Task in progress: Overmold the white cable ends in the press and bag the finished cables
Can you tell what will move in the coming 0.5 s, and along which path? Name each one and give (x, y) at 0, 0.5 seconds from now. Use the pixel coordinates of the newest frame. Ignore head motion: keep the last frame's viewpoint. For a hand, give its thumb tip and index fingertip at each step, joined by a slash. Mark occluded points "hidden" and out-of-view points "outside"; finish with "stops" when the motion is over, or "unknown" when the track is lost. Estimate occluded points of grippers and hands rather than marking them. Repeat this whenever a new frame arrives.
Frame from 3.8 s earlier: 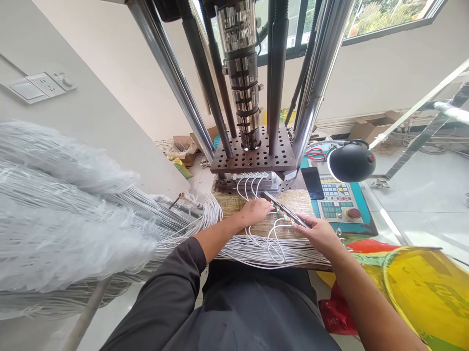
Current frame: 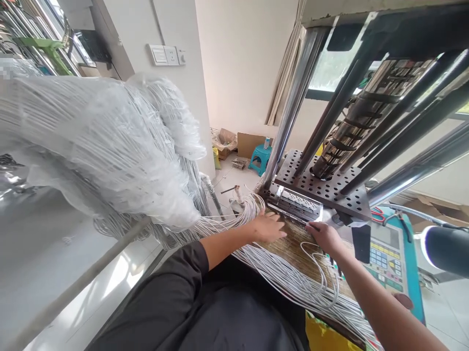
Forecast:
left hand: (289, 228)/(285, 221) (280, 220)/(287, 217)

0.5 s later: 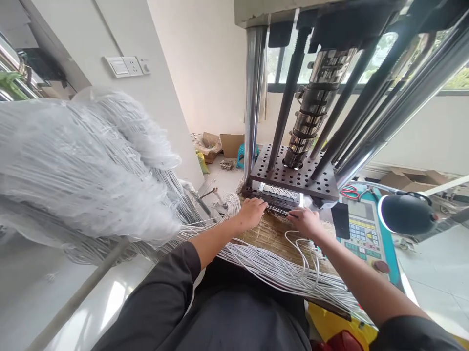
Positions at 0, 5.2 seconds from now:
small bunch of white cables: (304, 250) (286, 217)
left hand: (263, 214)/(269, 209) (284, 195)/(287, 189)

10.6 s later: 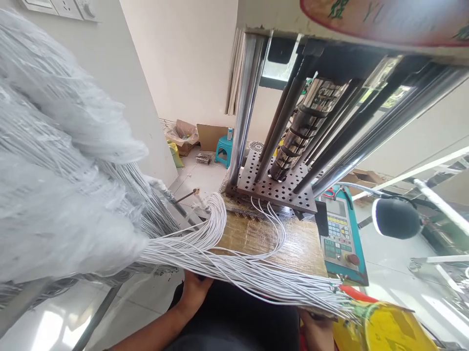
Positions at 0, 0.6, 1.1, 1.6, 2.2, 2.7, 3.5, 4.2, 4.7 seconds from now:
small bunch of white cables: hidden hidden hidden (290, 275) (331, 262) (358, 276) (343, 309) (334, 330) (305, 330)
left hand: (214, 270)/(202, 254) (210, 273)/(197, 256) (277, 284)/(283, 281) (279, 271)/(282, 274) (330, 273)/(315, 273) (366, 292)/(343, 288) (367, 301)/(360, 308) (362, 304)/(352, 310) (330, 313)/(322, 299)
right hand: (300, 301)/(312, 290) (301, 305)/(311, 287) (306, 292)/(298, 275) (305, 285)/(301, 276) (346, 281)/(359, 260) (398, 267)/(382, 255) (369, 277)/(339, 266) (345, 297)/(325, 282) (306, 245)/(296, 234)

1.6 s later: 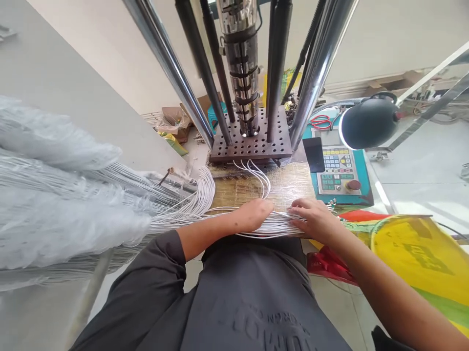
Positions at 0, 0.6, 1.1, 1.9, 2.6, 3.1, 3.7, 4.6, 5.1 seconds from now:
metal connector holder bar: (230, 176) (230, 176) (230, 176) (230, 176) (230, 176) (230, 176) (242, 175) (287, 181) (287, 180)
small bunch of white cables: (276, 214) (303, 193) (331, 198) (316, 229) (302, 245) (278, 250) (258, 252) (277, 207) (287, 199)
left hand: (265, 214)/(270, 216) (300, 202)/(289, 207) (333, 210)/(319, 213) (337, 217)/(336, 225) (324, 220)/(321, 228) (294, 233)/(298, 226) (273, 235)/(271, 240) (293, 189)/(285, 192) (302, 180)/(290, 184)
right hand: (291, 219)/(288, 213) (329, 206)/(338, 183) (374, 177)/(362, 171) (340, 196)/(315, 195) (312, 219)/(298, 211) (289, 186)/(282, 179) (267, 182)/(265, 181) (298, 194)/(288, 190) (301, 195)/(291, 192)

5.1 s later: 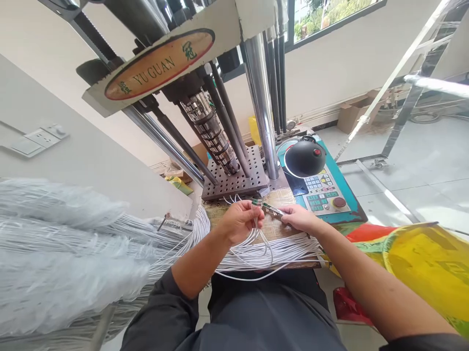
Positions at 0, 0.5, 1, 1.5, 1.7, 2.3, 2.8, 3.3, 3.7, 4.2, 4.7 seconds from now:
left hand: (264, 210)/(260, 214) (267, 226)/(271, 227) (271, 223)/(269, 230) (270, 222)/(267, 229) (269, 222)/(267, 229) (267, 226)/(268, 231) (268, 226)/(269, 231) (268, 227)/(269, 232) (267, 225)/(268, 230) (265, 217)/(264, 220) (266, 219)/(263, 226)

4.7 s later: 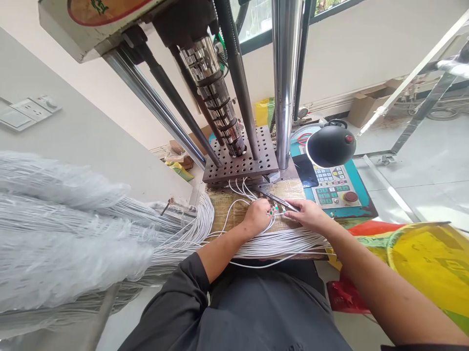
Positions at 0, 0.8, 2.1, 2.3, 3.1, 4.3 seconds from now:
metal connector holder bar: (281, 203) (283, 202) (299, 200) stops
left hand: (274, 209)/(270, 216) (267, 199)/(269, 193) (289, 205)/(283, 210) stops
right hand: (285, 212)/(279, 204) (285, 212)/(280, 204) (310, 216)/(306, 204) stops

